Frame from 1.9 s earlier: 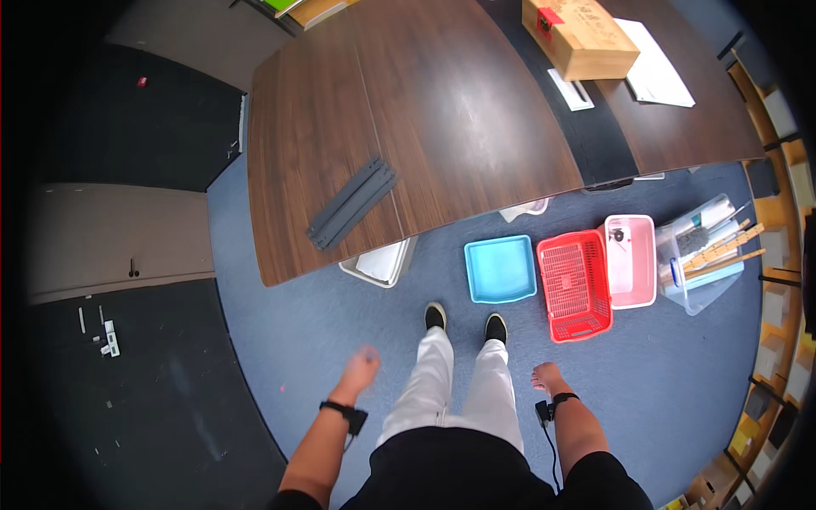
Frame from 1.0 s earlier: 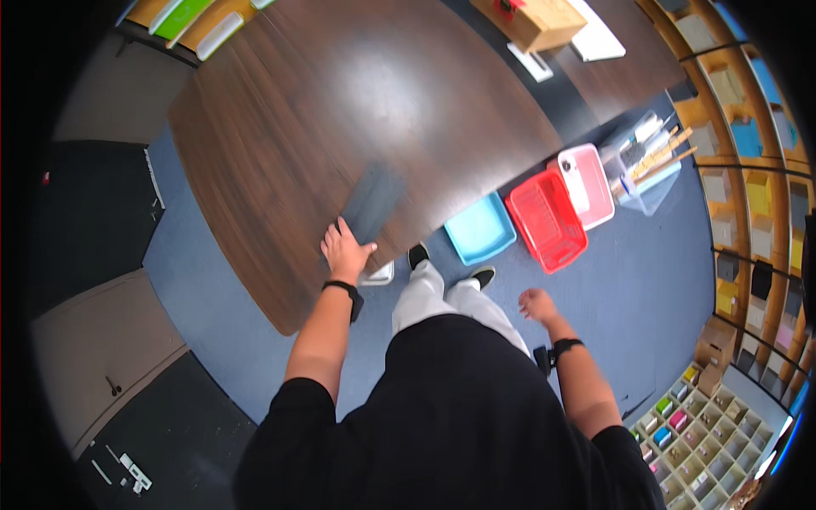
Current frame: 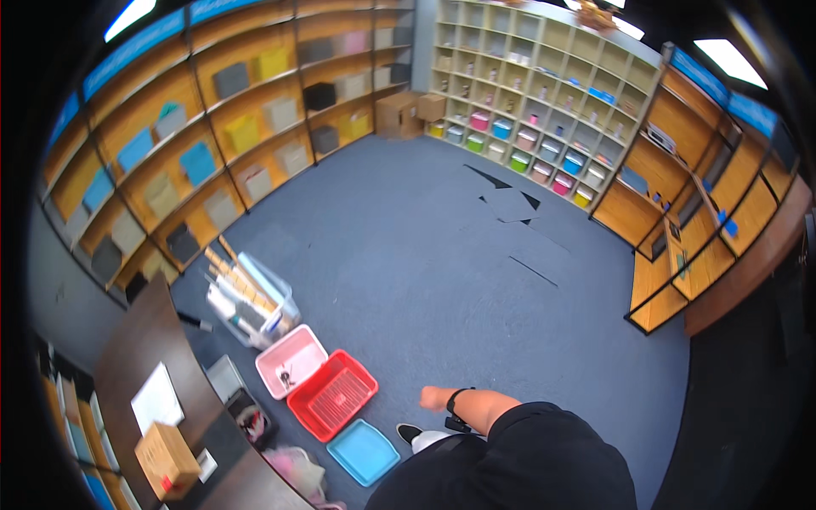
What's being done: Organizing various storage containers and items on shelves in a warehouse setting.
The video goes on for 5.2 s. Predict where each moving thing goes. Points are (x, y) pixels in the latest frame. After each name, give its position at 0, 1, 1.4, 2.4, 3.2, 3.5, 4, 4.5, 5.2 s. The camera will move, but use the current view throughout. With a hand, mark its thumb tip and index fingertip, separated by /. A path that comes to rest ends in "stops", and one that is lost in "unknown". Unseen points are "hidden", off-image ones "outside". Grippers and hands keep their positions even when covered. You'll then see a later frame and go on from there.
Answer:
large clear plastic bin: (254, 303) (254, 303) (254, 303) (254, 303) (254, 303) (254, 303) (254, 303) (254, 303) (275, 325)
left hand: outside (337, 441)/(337, 448) (358, 446)/(358, 449) (335, 387)/(340, 389) (384, 392)/(389, 391) (350, 384)/(355, 382) (376, 359)/(379, 359) (365, 313)/(368, 318) (396, 278)/(397, 278)
right hand: (425, 404)/(430, 408) (512, 431)/(510, 436) (515, 396)/(514, 400) (452, 317)/(453, 320) (371, 261)/(371, 264) (362, 263)/(366, 265) (326, 278)/(330, 278) (326, 280)/(328, 280) (348, 350)/(342, 355)

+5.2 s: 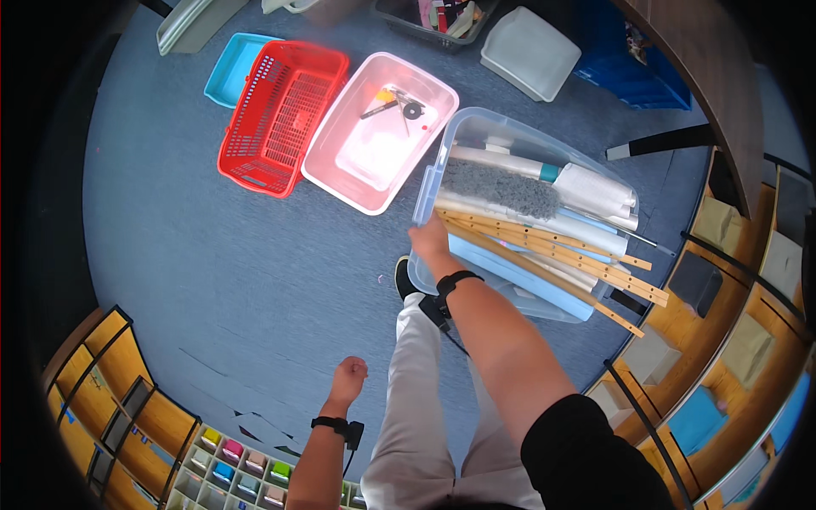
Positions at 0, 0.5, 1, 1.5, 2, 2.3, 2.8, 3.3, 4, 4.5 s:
large clear plastic bin: (523, 217) (548, 235) (563, 235) (572, 236) (503, 367) (346, 464) (241, 475) (230, 476) (199, 469) (194, 455)
left hand: (362, 366)/(363, 364) (409, 305)/(402, 288) (397, 265)/(389, 253) (388, 252)/(381, 241) (328, 373)/(319, 358) (298, 417)/(286, 403) (289, 463)/(284, 460) (310, 494)/(307, 493) (267, 493)/(265, 491) (252, 490)/(252, 488)
right hand: (411, 228)/(425, 217) (475, 290)/(476, 285) (602, 283)/(596, 280) (609, 257)/(599, 261) (626, 314)/(617, 315) (620, 295)/(608, 293) (348, 260)/(349, 262) (202, 334)/(210, 332) (155, 385)/(161, 380) (156, 392)/(160, 388)

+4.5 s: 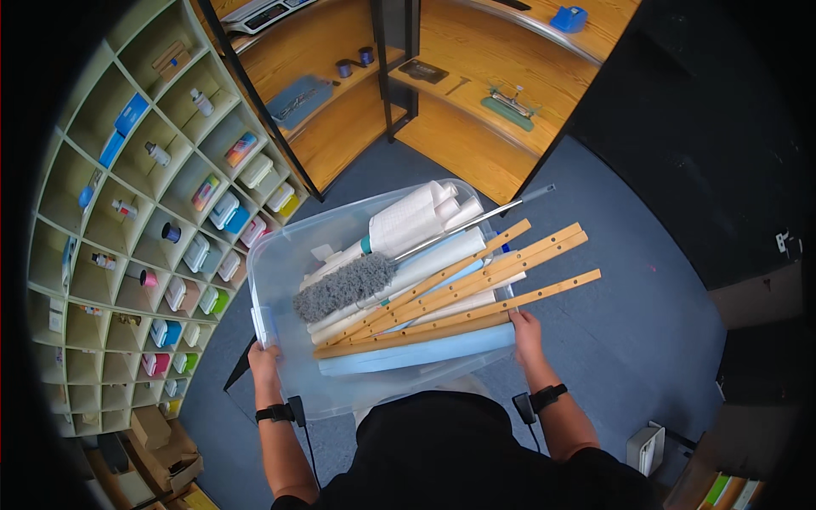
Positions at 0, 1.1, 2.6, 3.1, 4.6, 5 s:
large clear plastic bin: (383, 300) (342, 255) (346, 260) (351, 247) stops
gray duster with metal handle: (395, 261) (395, 261) (342, 190) (431, 170) (470, 195) (478, 181)
left hand: (276, 349)/(275, 340) (305, 345)/(304, 346) (400, 338)/(382, 338) (388, 349)/(385, 353) (362, 322)/(371, 323) (358, 334)/(368, 334)
right hand: (512, 310)/(507, 312) (435, 256)/(433, 258) (415, 169)/(418, 165) (543, 222)/(548, 222) (542, 238)/(545, 238) (505, 225)/(509, 216)

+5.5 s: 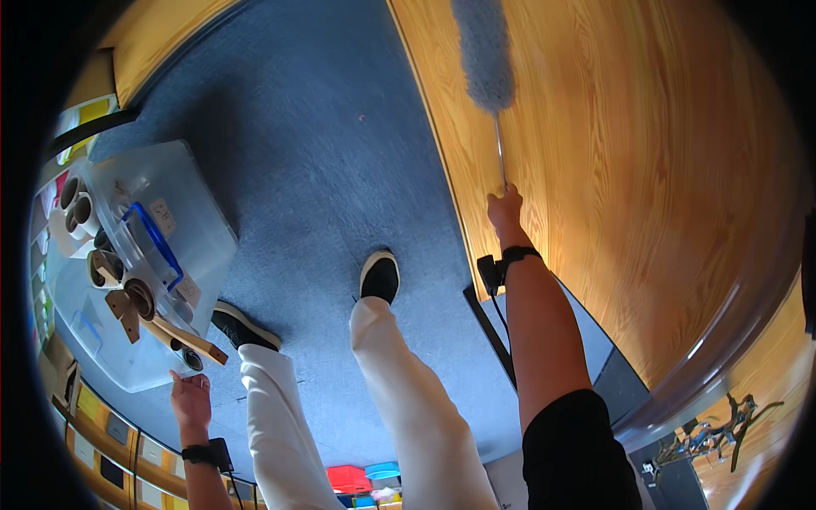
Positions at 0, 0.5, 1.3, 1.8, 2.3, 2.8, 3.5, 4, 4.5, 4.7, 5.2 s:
large clear plastic bin: (138, 265) (138, 265) (138, 265) (138, 265) (138, 265) (138, 265) (138, 265) (116, 281) (140, 288) (158, 278) (160, 324)
gray duster with metal handle: (495, 108) (480, 90) (454, 261) (511, 221) (516, 122) (514, 133) (504, 132) (487, 138) stops
left hand: (174, 368)/(188, 360) (174, 361)/(188, 351) (185, 317)/(203, 315) (189, 327)/(206, 323) (177, 353)/(191, 345) (172, 361)/(185, 353) (167, 357)/(180, 348) (177, 365)/(188, 355) (187, 361)/(199, 354) (198, 357)/(205, 354) (237, 380)/(242, 373)
right hand: (495, 194)/(512, 181) (474, 170)/(478, 176) (409, 243)/(404, 246) (482, 185)/(481, 181) (508, 192)/(519, 189) (507, 236)/(523, 231) (503, 236)/(513, 230) (494, 247)/(503, 234) (271, 332)/(278, 311) (292, 311)/(293, 300) (251, 283)/(256, 273)

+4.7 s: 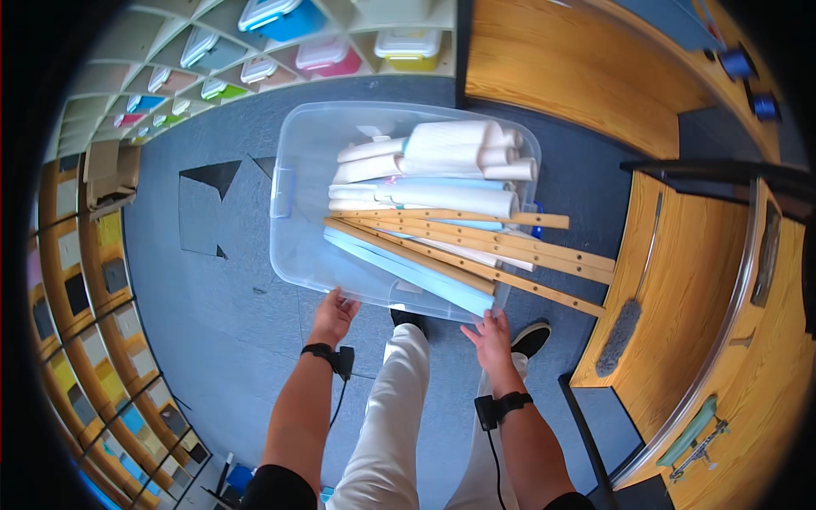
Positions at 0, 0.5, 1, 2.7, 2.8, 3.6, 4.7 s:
large clear plastic bin: (405, 208) (343, 235) (342, 241) (332, 248) stops
bundle of wooden slats with holes: (478, 244) (478, 244) (478, 244) (345, 233) (344, 236) (377, 246) (386, 216)
left hand: (334, 288)/(340, 290) (343, 331)/(349, 330) (371, 330)/(378, 328) (408, 211)/(391, 202) (406, 209)/(384, 199) (403, 211)/(388, 194) (401, 210)/(378, 189)
right hand: (484, 312)/(482, 306) (469, 273)/(466, 270) (464, 224)/(464, 225) (407, 91)/(389, 88) (412, 94)/(394, 89) (596, 67)/(532, 11) (473, 88)/(477, 85)

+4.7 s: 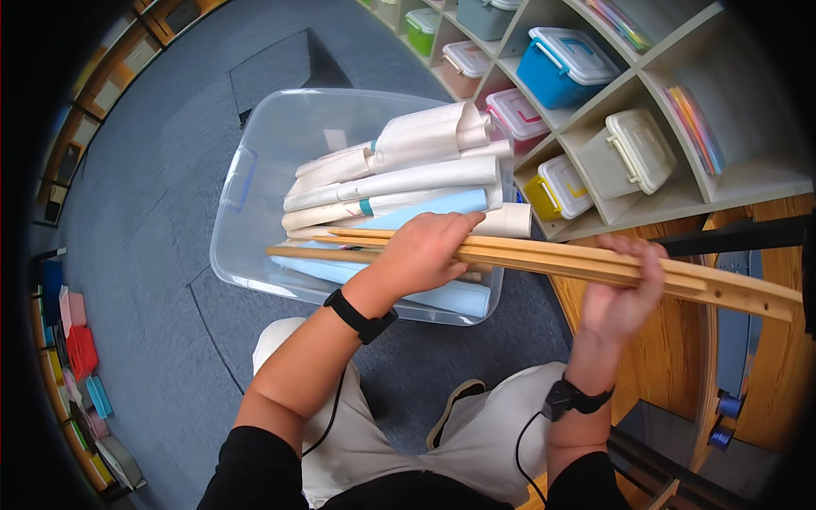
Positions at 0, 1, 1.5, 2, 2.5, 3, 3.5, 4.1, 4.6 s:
bundle of wooden slats with holes: (561, 260) (524, 236) (506, 242) (541, 229) (555, 338) (481, 280) (480, 281) (551, 303) (557, 292)
left hand: (464, 257)/(479, 221) (407, 226)/(406, 211) (387, 247)/(387, 238) (425, 226)/(428, 208) (458, 255)/(470, 235) (302, 96)/(310, 81) (297, 112)/(337, 115) (387, 138)/(406, 145) (388, 144)/(402, 154)
right hand: (647, 254)/(646, 254) (613, 249)/(603, 225) (552, 233)/(546, 223) (559, 215)/(556, 209) (627, 349)/(630, 337) (635, 394)/(630, 387) (643, 383)/(636, 378) (670, 376)/(660, 368) (643, 323)/(635, 318)

